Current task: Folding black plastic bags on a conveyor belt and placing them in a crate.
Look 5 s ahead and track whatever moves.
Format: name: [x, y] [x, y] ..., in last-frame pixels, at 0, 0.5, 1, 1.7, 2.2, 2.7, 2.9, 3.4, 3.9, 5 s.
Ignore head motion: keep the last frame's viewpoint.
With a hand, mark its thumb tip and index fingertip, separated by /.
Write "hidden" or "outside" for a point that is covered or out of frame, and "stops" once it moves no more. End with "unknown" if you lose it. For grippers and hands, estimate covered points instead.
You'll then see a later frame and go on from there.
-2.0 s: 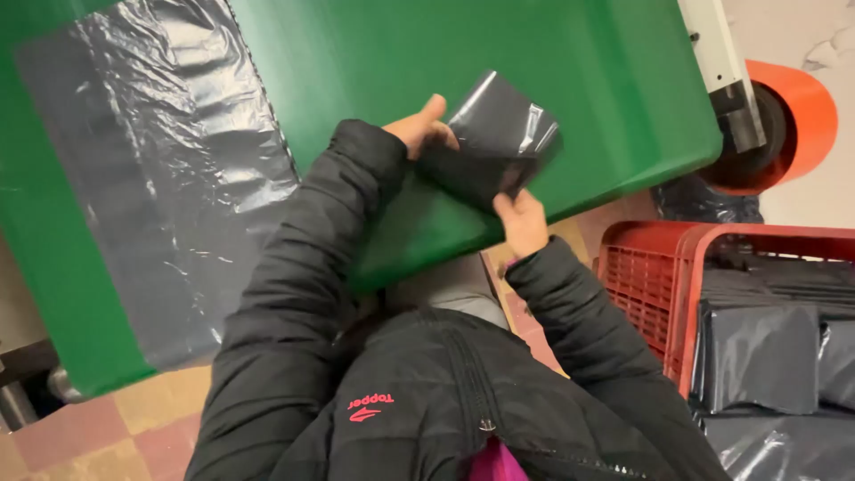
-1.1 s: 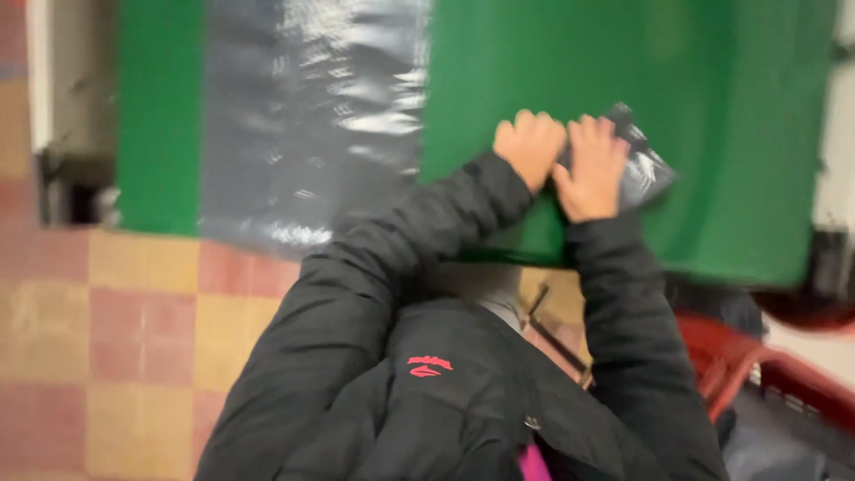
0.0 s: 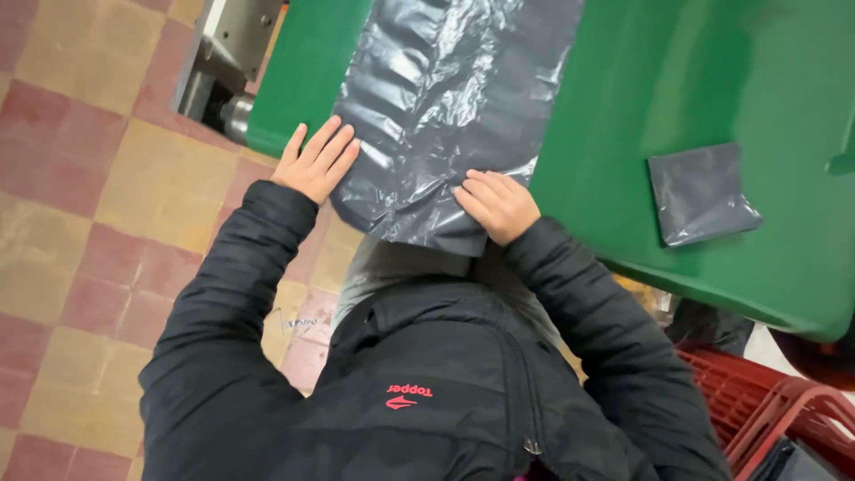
black plastic bag: [701, 195] [701, 195] [701, 195] [701, 195] [701, 195] [701, 195] [701, 195] [701, 195] outside hidden
black plastic bag: [448, 100] [601, 66] [582, 62] [586, 70] [611, 100] [593, 114] [596, 97] [643, 101] [851, 126] hidden
left hand: [334, 163]/[353, 142] [530, 29]/[527, 23] outside outside/[522, 31] [514, 138]/[521, 80] [555, 108]/[540, 129] [527, 81]/[511, 94] [603, 75]/[592, 63] [825, 93]/[813, 65] outside
right hand: [475, 203]/[459, 185] [693, 95]/[690, 61] outside [660, 59]/[674, 45] [627, 156]/[623, 149] [554, 181]/[546, 162] [588, 150]/[585, 128] [618, 157]/[640, 140] [847, 142]/outside unknown

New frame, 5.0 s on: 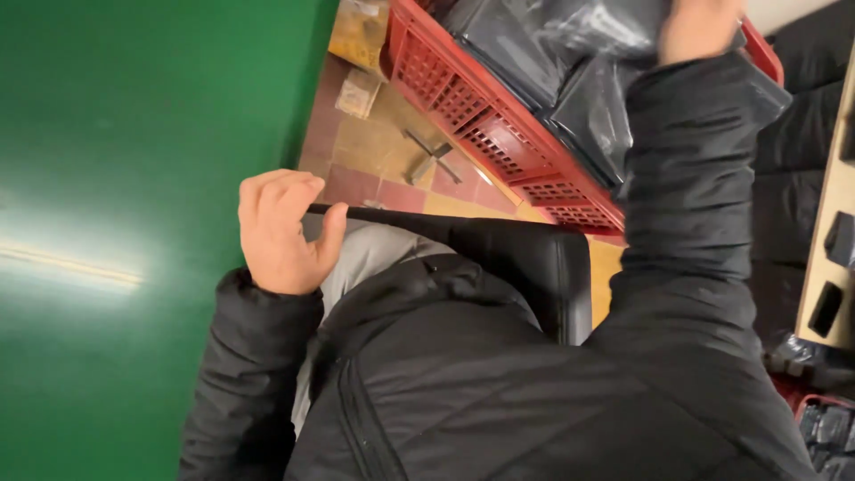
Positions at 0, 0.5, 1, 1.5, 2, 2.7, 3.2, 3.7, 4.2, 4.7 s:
black plastic bag: hidden [22, 122] [153, 194] [80, 308] [111, 246] [89, 245] [98, 267] [153, 262] [182, 308] [183, 254]
left hand: [336, 201]/[315, 181] [321, 251]/[295, 231] [286, 265]/[273, 253] [50, 375]/[57, 370] [61, 320]/[67, 323] [134, 259]/[71, 242] [54, 342]/[70, 309] [198, 282]/[128, 275] [237, 340]/[237, 336] [161, 259]/[154, 273]

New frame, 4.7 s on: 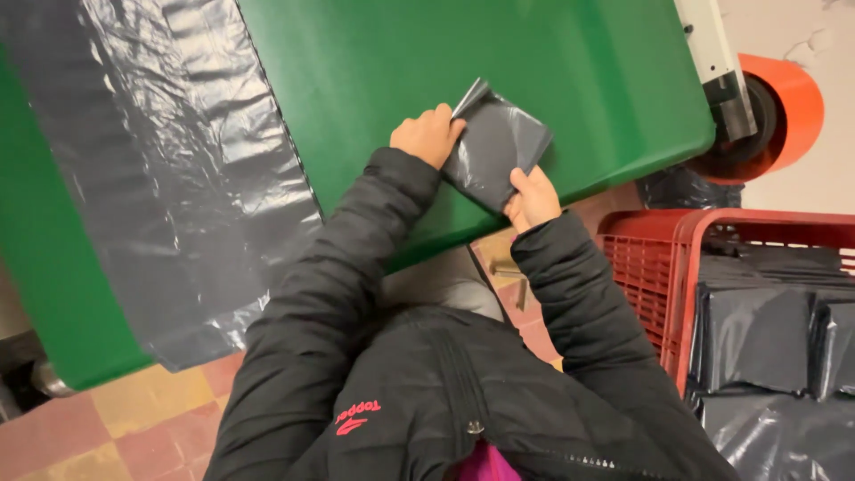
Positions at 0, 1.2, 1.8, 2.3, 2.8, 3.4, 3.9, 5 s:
black plastic bag: [497, 147] [467, 162] [467, 162] [467, 162] [467, 162] [467, 162] [467, 162] [503, 148]
black plastic bag: [167, 167] [221, 210] [272, 119] [273, 111] [262, 118] [259, 174] [255, 191] [489, 121]
left hand: [466, 126]/[445, 125] [138, 365]/[95, 347] [128, 109]/[111, 90] [140, 107]/[104, 72] [228, 126]/[226, 100] [149, 194]/[148, 177] [240, 274]/[236, 266] [431, 101]/[423, 83]
right hand: [515, 167]/[506, 147] [354, 291]/[351, 275] [297, 29]/[290, 30] [294, 28]/[295, 9] [262, 30]/[255, 12] [309, 178]/[292, 178] [251, 266]/[218, 247] [510, 142]/[551, 112]

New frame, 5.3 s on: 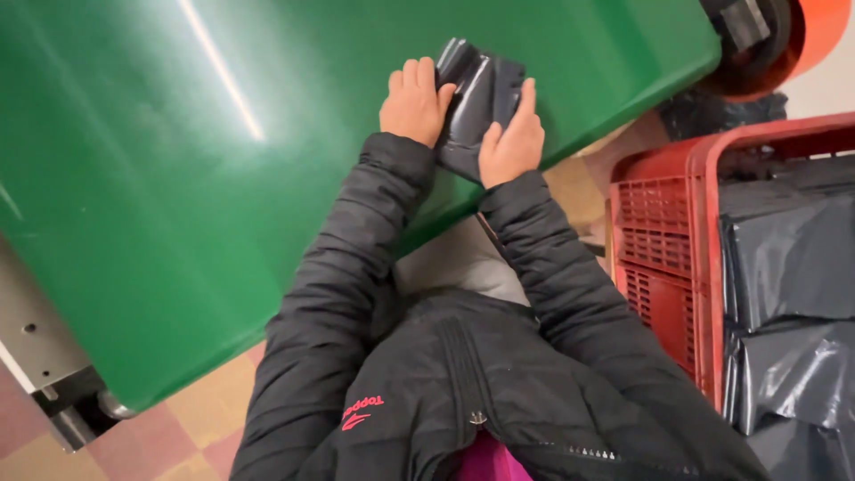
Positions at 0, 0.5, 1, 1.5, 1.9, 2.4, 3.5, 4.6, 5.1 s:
black plastic bag: [484, 123] [616, 164] outside hidden hidden hidden hidden hidden hidden
black plastic bag: [478, 111] [606, 147] outside hidden hidden hidden hidden hidden hidden
black plastic bag: hidden hidden hidden hidden outside [524, 74] [471, 128] [498, 125] [527, 130]
left hand: [451, 89]/[429, 67] [567, 117]/[567, 92] [685, 260]/[671, 255] [514, 250]/[499, 257] [478, 241]/[471, 209] [489, 189]/[501, 165] [380, 89]/[368, 93] [461, 211]/[440, 187] [511, 118]/[507, 143]
right hand: [498, 123]/[536, 80] [615, 147]/[749, 118] outside [732, 219]/[768, 203] [608, 118]/[648, 87] [638, 114]/[702, 99] [491, 30]/outside [568, 134]/[560, 123] [520, 202]/[500, 189]

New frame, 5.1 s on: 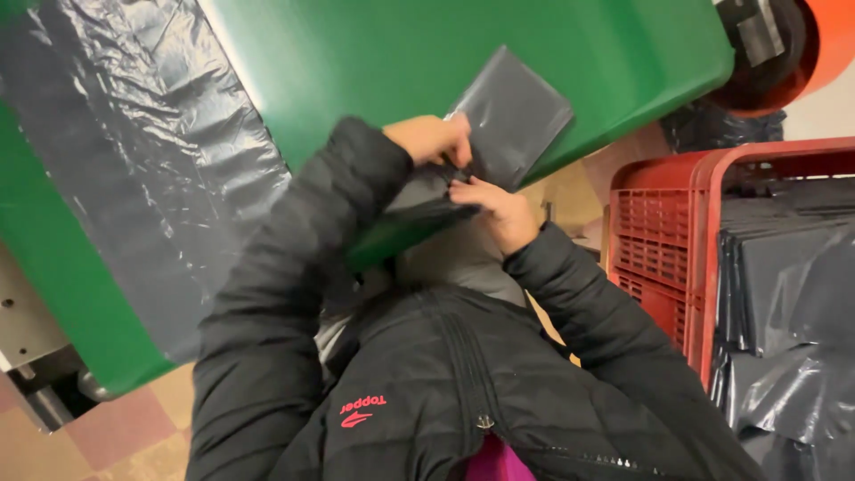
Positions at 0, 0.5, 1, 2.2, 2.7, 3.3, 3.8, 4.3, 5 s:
black plastic bag: [481, 140] [500, 131] [496, 123] [479, 124] stops
black plastic bag: [140, 167] [140, 167] [140, 167] [120, 197] [217, 94] [209, 98] [208, 176] [208, 183] [255, 172]
left hand: [461, 129]/[460, 155] [464, 107]/[444, 108] [385, 180]/[372, 170] [10, 347]/[15, 339] [97, 94]/[63, 75] [179, 106]/[153, 76] [54, 213]/[104, 186] [180, 255]/[174, 261] [187, 169]/[168, 177]
right hand: [477, 216]/[456, 203] [531, 162]/[533, 153] [455, 137]/[456, 90] [277, 254]/[254, 238] outside [213, 11]/outside [243, 172]/[225, 171] [228, 228]/[187, 214] [274, 198]/[258, 178]

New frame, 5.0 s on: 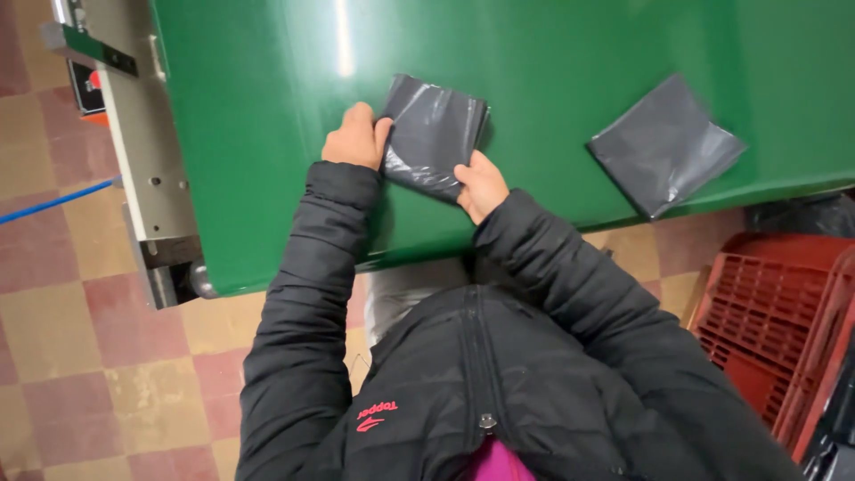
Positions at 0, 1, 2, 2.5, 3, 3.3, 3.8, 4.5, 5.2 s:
black plastic bag: [665, 147] [705, 138] outside hidden hidden hidden hidden hidden hidden
black plastic bag: [433, 138] [699, 124] outside hidden hidden hidden hidden hidden hidden
black plastic bag: hidden hidden hidden hidden outside outside [850, 160] [700, 142] [668, 135]
left hand: [389, 120]/[367, 124] [708, 100]/[689, 73] outside [765, 288]/[741, 287] [682, 278]/[667, 275] [675, 275]/[690, 231] [719, 245]/[767, 219] [646, 74]/[632, 78] [627, 68]/[607, 48]
right hand: [455, 167]/[443, 144] [750, 131]/[814, 110] outside outside [785, 227]/[824, 201] [830, 226]/outside outside/[843, 224] [848, 70]/outside [733, 69]/[752, 40]

